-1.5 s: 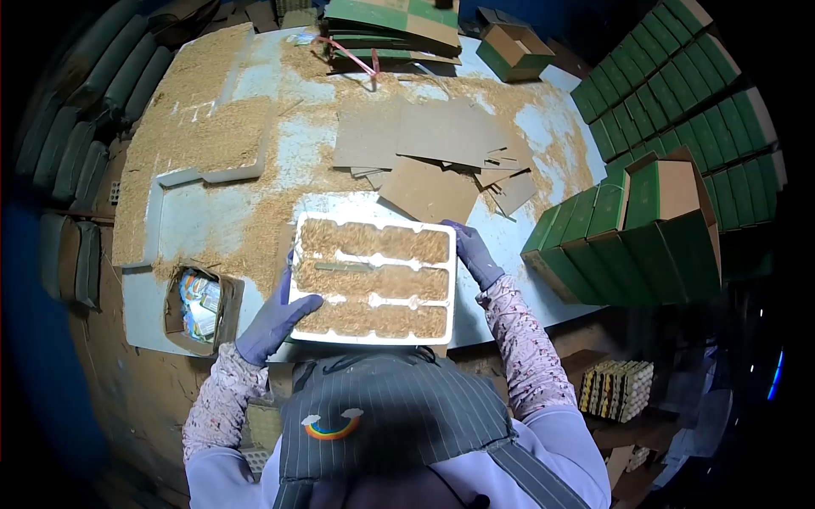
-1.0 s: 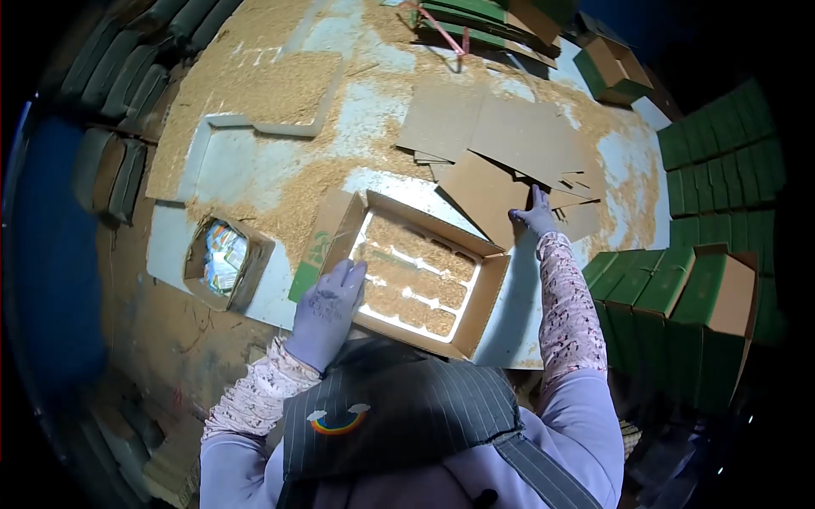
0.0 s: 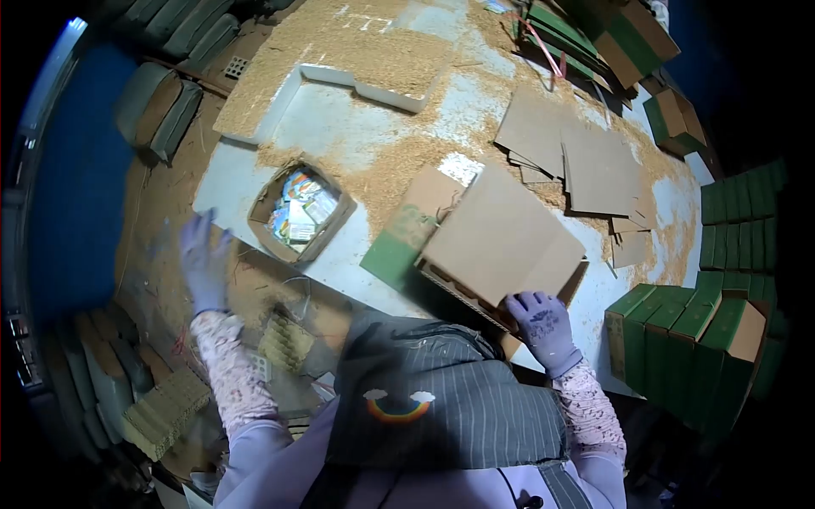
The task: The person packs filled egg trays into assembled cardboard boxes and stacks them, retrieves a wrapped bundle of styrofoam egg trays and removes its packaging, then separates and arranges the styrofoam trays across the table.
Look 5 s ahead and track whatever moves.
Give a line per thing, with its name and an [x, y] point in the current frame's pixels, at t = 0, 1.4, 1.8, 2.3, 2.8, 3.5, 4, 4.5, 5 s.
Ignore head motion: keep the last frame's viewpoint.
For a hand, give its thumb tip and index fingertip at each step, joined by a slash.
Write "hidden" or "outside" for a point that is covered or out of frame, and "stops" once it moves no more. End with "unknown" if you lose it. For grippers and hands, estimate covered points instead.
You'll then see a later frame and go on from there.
green and brown cardboard box: [490, 295] [508, 266] [492, 255] [588, 379] hidden [753, 370] [760, 340] stops
brown cardboard sheet: [502, 238] [495, 267] [489, 249] [570, 405] hidden [758, 339] hidden hidden hidden
small colorful printed card: hidden [503, 301] [462, 276] hidden hidden hidden hidden hidden hidden
green and brown cardboard box: [410, 229] [410, 229] [410, 229] [410, 229] [410, 229] [410, 229] [480, 264] [493, 267] [501, 267]
left hand: [227, 234]/[211, 211] [453, 240]/[437, 209] [461, 245]/[439, 211] [594, 248]/[586, 248] [729, 345]/[727, 342] [722, 321]/[717, 313] [483, 261]/[472, 225] [431, 256]/[420, 213] [461, 247]/[452, 241]
right hand: [520, 315]/[513, 302] [537, 322]/[546, 293] [518, 299]/[536, 272] [564, 428]/[563, 410] [674, 508]/[679, 495] [724, 403]/[719, 386] [583, 360]/[578, 356] [573, 298]/[579, 289] [573, 293]/[585, 268]

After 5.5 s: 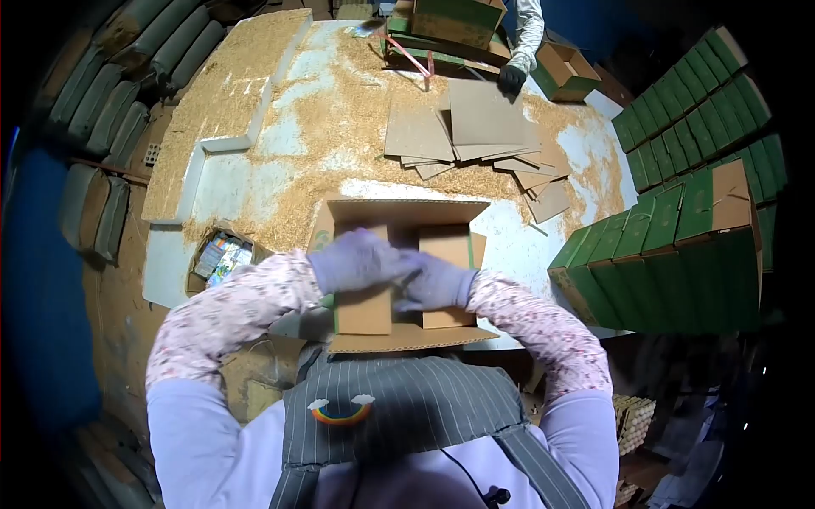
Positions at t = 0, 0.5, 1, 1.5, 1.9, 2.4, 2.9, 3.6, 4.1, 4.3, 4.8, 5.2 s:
green and brown cardboard box: [407, 274] [417, 271] [407, 262] [404, 263] [407, 262] [412, 249] [466, 272] [394, 260] stops
white foam egg tray filled with husks: [171, 181] [171, 181] [171, 181] [178, 194] [157, 210] [320, 136] [390, 260] [388, 268] [388, 268] [388, 268] hidden hidden
brown cardboard sheet: hidden hidden hidden hidden hidden hidden [488, 124] [469, 117] [468, 154] [459, 234] [393, 260] [388, 264]
small colorful printed card: hidden hidden hidden hidden hidden hidden hidden hidden [207, 254] [327, 218] hidden hidden
left hand: [388, 272]/[415, 256] [379, 268]/[392, 223] [337, 219]/[330, 208] [171, 218]/[163, 220] [130, 223]/[120, 227] [230, 163]/[244, 152] [335, 244]/[330, 216] [267, 259]/[260, 249] [224, 261]/[216, 252] [300, 252]/[300, 227] [362, 273]/[369, 260] [328, 251]/[332, 244]
right hand: [406, 301]/[418, 291] [468, 263]/[485, 236] [476, 211]/[470, 211] [471, 217]/[463, 220] [477, 217]/[467, 220] [475, 211]/[473, 204] [473, 220]/[463, 217] [481, 141]/[477, 131] [496, 169]/[495, 149] [465, 214]/[459, 184] [374, 310]/[369, 296] [442, 285]/[448, 262]

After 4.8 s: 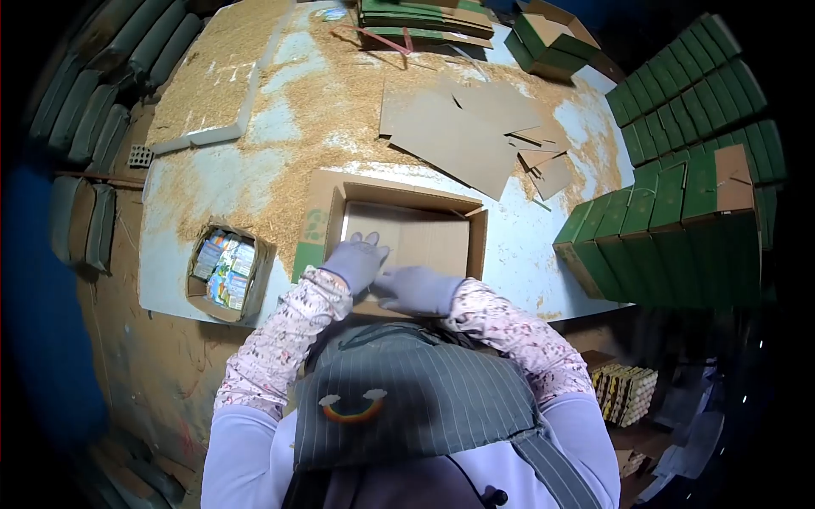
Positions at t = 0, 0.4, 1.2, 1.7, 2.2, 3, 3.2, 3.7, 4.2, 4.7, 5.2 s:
green and brown cardboard box: [405, 246] [400, 247] [610, 342] [769, 282] [741, 184] stops
brown cardboard sheet: [407, 244] [399, 249] [602, 351] hidden hidden hidden hidden hidden hidden hidden hidden
green and brown cardboard box: [316, 227] [316, 227] [316, 227] [316, 227] [316, 227] [431, 216] [439, 225] [449, 248] [432, 219] [428, 227] [411, 236]
left hand: [374, 260]/[380, 246] [337, 239]/[338, 231] [544, 186]/[538, 168] [728, 204]/[723, 204] [529, 192]/[525, 167] [336, 191]/[331, 163] [362, 203]/[348, 196] [415, 260]/[430, 215] [409, 184]/[408, 146] [355, 201]/[353, 200] [215, 126]/[226, 135]
right hand: [392, 298]/[384, 283] [454, 266]/[457, 242] [596, 391]/[588, 375] [746, 324]/[741, 310] [648, 310]/[645, 304] [521, 243]/[521, 223] [541, 236]/[556, 208] [472, 280]/[476, 276] [493, 276]/[493, 236] [506, 183]/[490, 168] [481, 199]/[476, 200]

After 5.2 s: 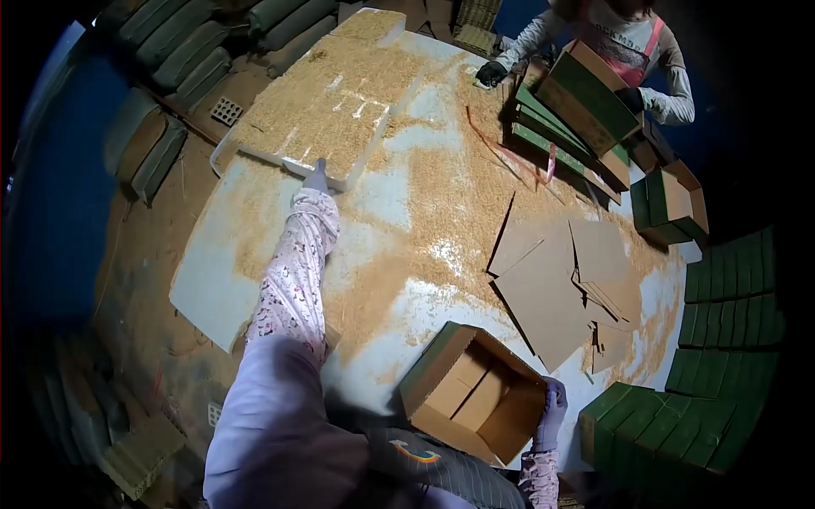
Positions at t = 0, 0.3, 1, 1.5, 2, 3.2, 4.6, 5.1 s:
green and brown cardboard box: [475, 393] [475, 394] [475, 391] [484, 358] [471, 398] [471, 398] hidden hidden
white foam egg tray filled with husks: [336, 136] [326, 161] [496, 336] [480, 449] [470, 414] hidden hidden hidden
brown cardboard sheet: hidden hidden hidden hidden [575, 286] [465, 420] hidden hidden
left hand: [318, 161]/[327, 176] [292, 176]/[289, 181] [397, 311]/[415, 295] [442, 432]/[433, 379] [422, 418]/[426, 398] [437, 422]/[444, 412] unknown
right hand: [549, 386]/[544, 382] [550, 386]/[545, 381] [549, 366]/[541, 360] [540, 392]/[528, 384] [555, 307]/[578, 283] [467, 448]/[466, 446] unknown

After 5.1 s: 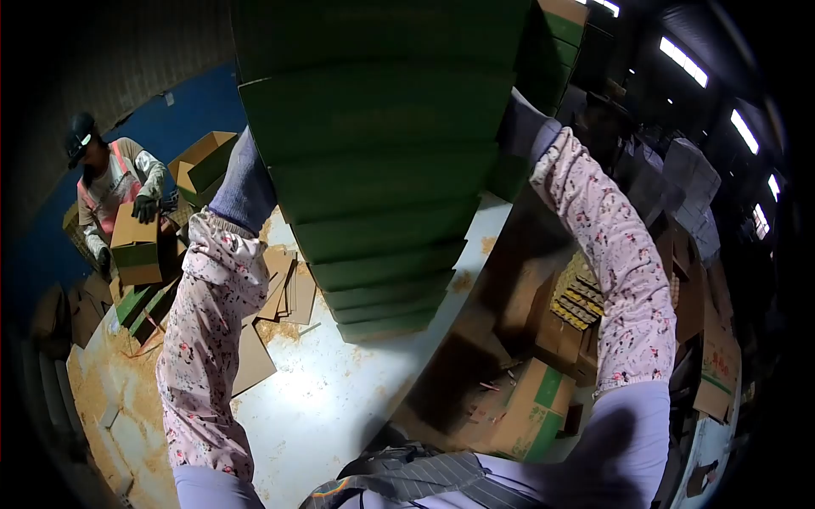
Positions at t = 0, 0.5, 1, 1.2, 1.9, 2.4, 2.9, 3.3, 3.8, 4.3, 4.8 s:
green and brown cardboard box: [379, 38] hidden hidden hidden hidden hidden [176, 137] stops
bundle of flattened green and brown boxes: [535, 410] [535, 410] [528, 415] [524, 415] [520, 435] [276, 464] [228, 472] outside stops
green and brown cardboard box: hidden hidden hidden hidden hidden hidden [233, 462] [185, 464] [192, 493] [201, 473] [202, 448]
left hand: [272, 114]/[294, 116] [359, 379]/[369, 370] [474, 443]/[470, 440] [495, 436]/[486, 431] [471, 452]/[465, 434] [231, 493]/[223, 486] [191, 492]/[180, 491] [162, 484]/[166, 486] [184, 497]/[167, 472] [186, 460]/[159, 444] [154, 474]/[114, 447]
right hand: [492, 54]/[480, 61] [582, 408]/[570, 409] [538, 460]/[538, 458] [537, 451]/[536, 454] [505, 497]/[502, 491] outside [283, 413]/[279, 400] [208, 417]/[188, 400] [213, 491]/[220, 478] [256, 472]/[232, 434] [228, 436]/[233, 414]

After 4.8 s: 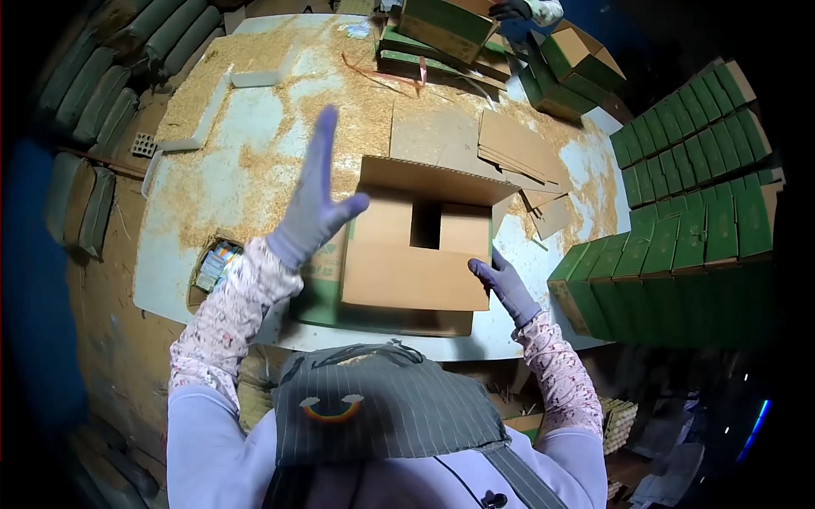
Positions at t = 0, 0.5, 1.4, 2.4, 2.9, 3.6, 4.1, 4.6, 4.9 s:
green and brown cardboard box: [420, 239] [411, 243] [388, 261] [386, 288] [386, 288] [386, 288] [386, 288] [386, 288] [385, 276]
white foam egg tray filled with husks: [191, 109] [191, 109] [185, 129] [439, 205] [382, 285] [361, 318] [361, 318] [361, 318] [370, 325]
brown cardboard sheet: hidden hidden hidden hidden [474, 181] [511, 184] [396, 250] [386, 284] [383, 276]
left hand: [385, 226]/[361, 134] [343, 229]/[357, 195] [163, 148]/[163, 148] [350, 188]/[356, 176] [337, 277]/[316, 242] [246, 277]/[231, 273] [307, 281]/[306, 264] [292, 229]/[292, 210] [333, 244]/[326, 239]
right hand: [472, 265]/[476, 245] [504, 237]/[499, 207] [463, 245]/[469, 228] [485, 220]/[477, 217] [481, 207]/[476, 201] [546, 202]/[545, 196] [444, 306]/[433, 296] [477, 292]/[481, 269] [442, 301]/[435, 278]

